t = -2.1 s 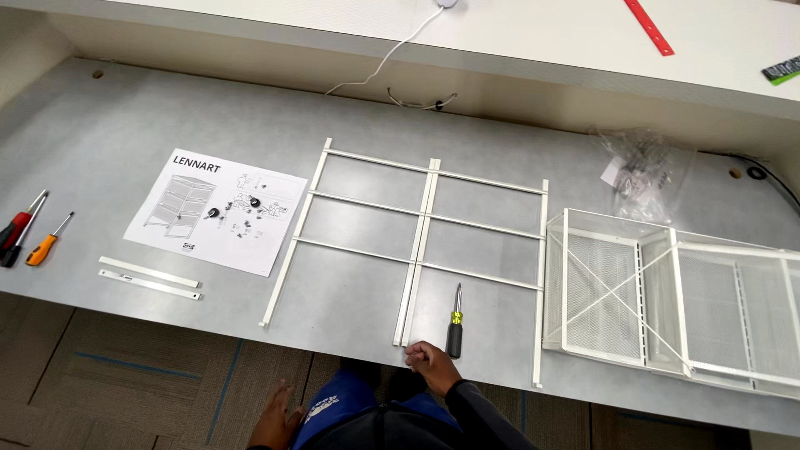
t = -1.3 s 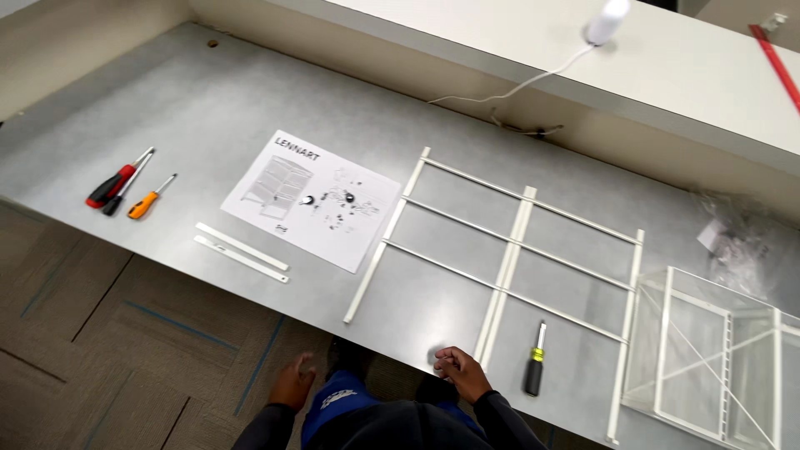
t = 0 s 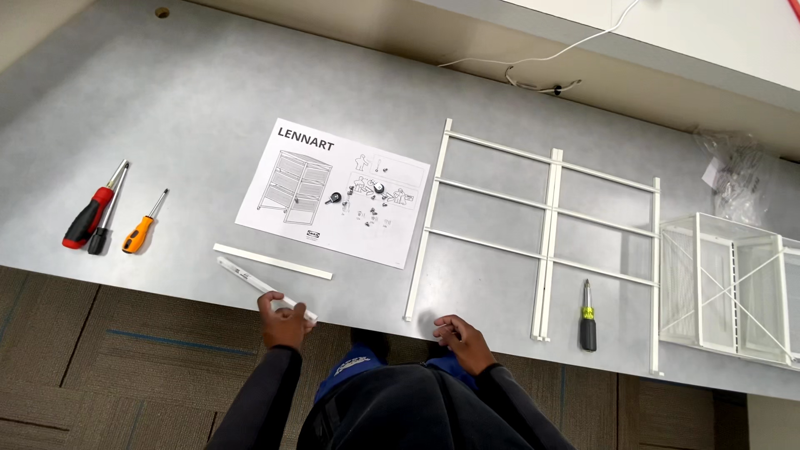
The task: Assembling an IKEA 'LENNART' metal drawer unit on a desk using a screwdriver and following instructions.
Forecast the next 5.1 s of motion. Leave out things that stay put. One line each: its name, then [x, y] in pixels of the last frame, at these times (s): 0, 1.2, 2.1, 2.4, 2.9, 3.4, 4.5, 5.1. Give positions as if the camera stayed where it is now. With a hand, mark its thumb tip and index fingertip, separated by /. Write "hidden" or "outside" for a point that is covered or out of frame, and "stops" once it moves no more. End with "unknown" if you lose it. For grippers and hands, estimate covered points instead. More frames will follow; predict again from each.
short white metal bar: [266, 290] [435, 316] [439, 315] [435, 317] [426, 331] [424, 323] [444, 334] [432, 328]
short white metal bar: [272, 261] [272, 261] [275, 260] [274, 261] [276, 273] [343, 264] [653, 349] [646, 351]
left hand: [299, 309]/[282, 302] [317, 293]/[314, 283] [290, 274]/[281, 259] [285, 266]/[282, 257] [291, 274]/[287, 274] [340, 258]/[330, 254] [472, 292]/[449, 261] [445, 285]/[434, 271]
right hand: [443, 329]/[436, 326] [417, 317]/[414, 318] [433, 319]/[430, 317] [428, 322]/[423, 318] [420, 330]/[412, 321] [438, 327]/[424, 305] [643, 328]/[631, 318] [622, 330]/[610, 320]

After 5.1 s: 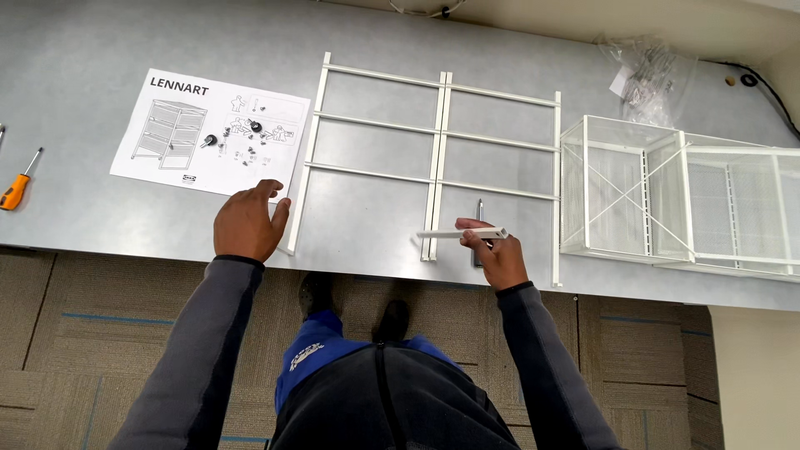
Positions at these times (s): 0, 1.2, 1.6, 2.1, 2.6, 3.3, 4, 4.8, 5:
short white metal bar: [462, 234] [445, 251] stops
yellow and black screwdriver: [480, 228] [480, 228] [479, 231] [479, 229] [471, 264] [396, 355] [372, 377] [367, 377] [384, 369]
left hand: [285, 201]/[277, 189] [278, 200]/[275, 195] [268, 208]/[266, 199] [257, 259]/[227, 245] [231, 229]/[229, 234] [270, 173]/[276, 164] [263, 188]/[268, 183] [269, 197]/[266, 190] [265, 195]/[269, 189]
right hand: [468, 227]/[462, 221] [442, 258]/[434, 247] [472, 261]/[473, 238] [468, 261]/[472, 235] [464, 276]/[468, 268] [393, 367]/[397, 357] [370, 392]/[373, 382] [370, 380]/[376, 375] [383, 371]/[386, 366]

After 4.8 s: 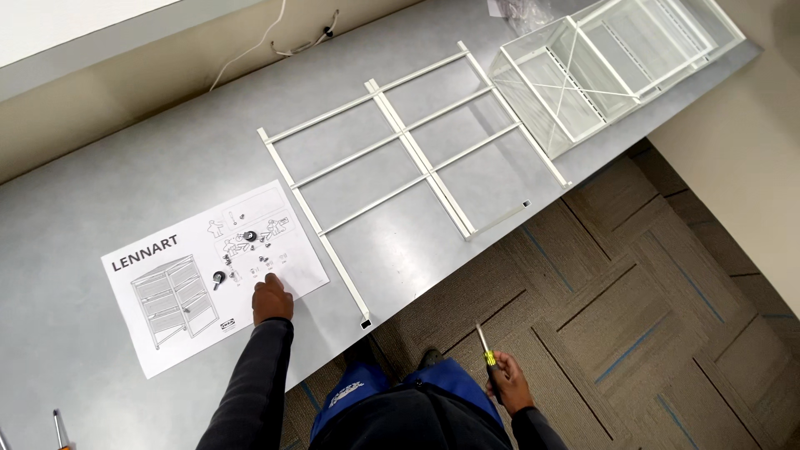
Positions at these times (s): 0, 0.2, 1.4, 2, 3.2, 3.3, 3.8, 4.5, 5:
yellow and black screwdriver: [490, 360] [498, 343] [461, 213] [457, 203] outside outside [620, 132] [500, 162] [501, 169]
white ladder-like side frame: [464, 131] [464, 131] [462, 130] [463, 122] outside outside [410, 17] [342, 104] [351, 124]
left hand: [285, 290]/[277, 285] [282, 290]/[281, 283] [317, 381]/[304, 380] [306, 381]/[297, 382] [531, 234]/[531, 226] [560, 218]/[538, 193] [366, 234]/[384, 250] [323, 254]/[341, 266] [319, 256]/[332, 267]
right hand: [491, 361]/[489, 355] [495, 346]/[492, 342] [451, 221]/[456, 216] [454, 212]/[459, 204] [777, 149]/[763, 168] outside [586, 136]/[578, 145] [479, 162]/[482, 173] [477, 170]/[480, 181]

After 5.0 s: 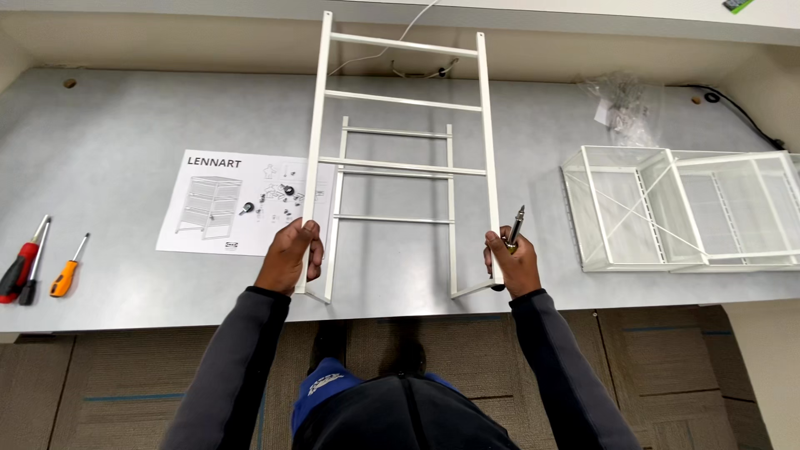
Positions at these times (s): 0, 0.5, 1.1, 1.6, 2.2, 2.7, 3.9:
yellow and black screwdriver: [511, 241] [505, 242] [503, 240] [504, 240] [509, 248] [542, 292] [401, 402]
white ladder-like side frame: [402, 140] [401, 151] [394, 152] [393, 154] [397, 163] stops
left hand: [311, 221]/[317, 237] [306, 215]/[315, 229] [307, 232]/[313, 242] [312, 240]/[317, 248] [317, 242]/[322, 247] [285, 249]/[288, 247] [294, 258]/[302, 257]
right hand: [489, 231]/[488, 243] [483, 232]/[482, 245] [480, 232]/[481, 245] [481, 232]/[481, 245] [487, 239]/[494, 258] [528, 277]/[533, 272] [393, 396]/[392, 382]

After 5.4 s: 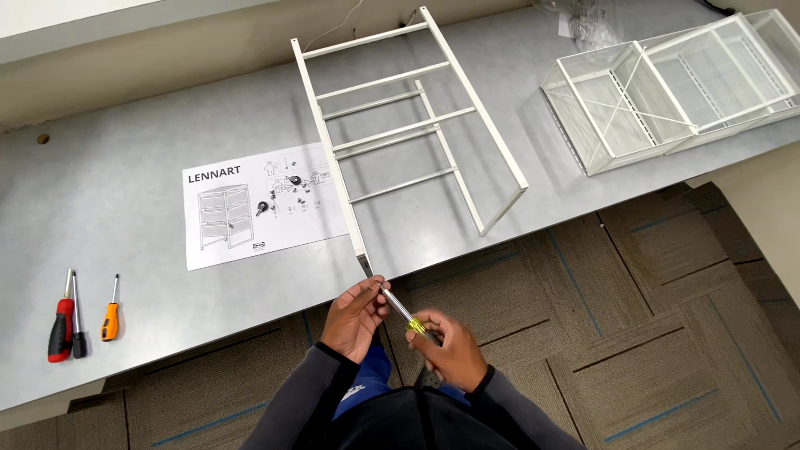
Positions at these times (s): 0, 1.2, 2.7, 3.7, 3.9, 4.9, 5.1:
yellow and black screwdriver: [416, 326] [383, 306] [402, 309] stops
small metal screw: [380, 286] [361, 255] [374, 261] [378, 259] stops
left hand: [377, 286]/[383, 279] [358, 258]/[357, 249] [370, 268]/[372, 255] [369, 264]/[375, 255] [369, 263]/[376, 254] [368, 249]/[379, 252] [375, 245]/[385, 250]
right hand: [409, 332]/[409, 323] [372, 317]/[386, 313] [419, 312]/[409, 323] [417, 326]/[409, 330] [415, 325]/[404, 330] [416, 329]/[411, 327] [428, 317]/[406, 329]

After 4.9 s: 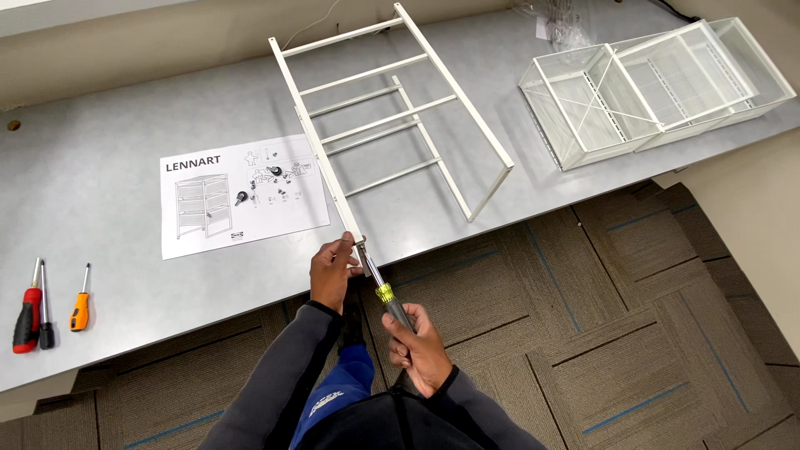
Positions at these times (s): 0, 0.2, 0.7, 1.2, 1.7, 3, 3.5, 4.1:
yellow and black screwdriver: [385, 294] [386, 294] [385, 292] [388, 290] [390, 288] [369, 285] [376, 282] [376, 280]
left hand: [349, 236]/[360, 240] [355, 231]/[365, 237] [361, 226]/[360, 239] [363, 227]/[358, 241] [362, 226]/[359, 239] [351, 219]/[349, 234] stops
right hand: [395, 314]/[391, 313] [406, 302]/[385, 314] [392, 309]/[386, 314] [380, 321]/[397, 291] [388, 311]/[399, 285] [372, 292]/[359, 304] [376, 284]/[371, 291] [367, 282]/[370, 282]

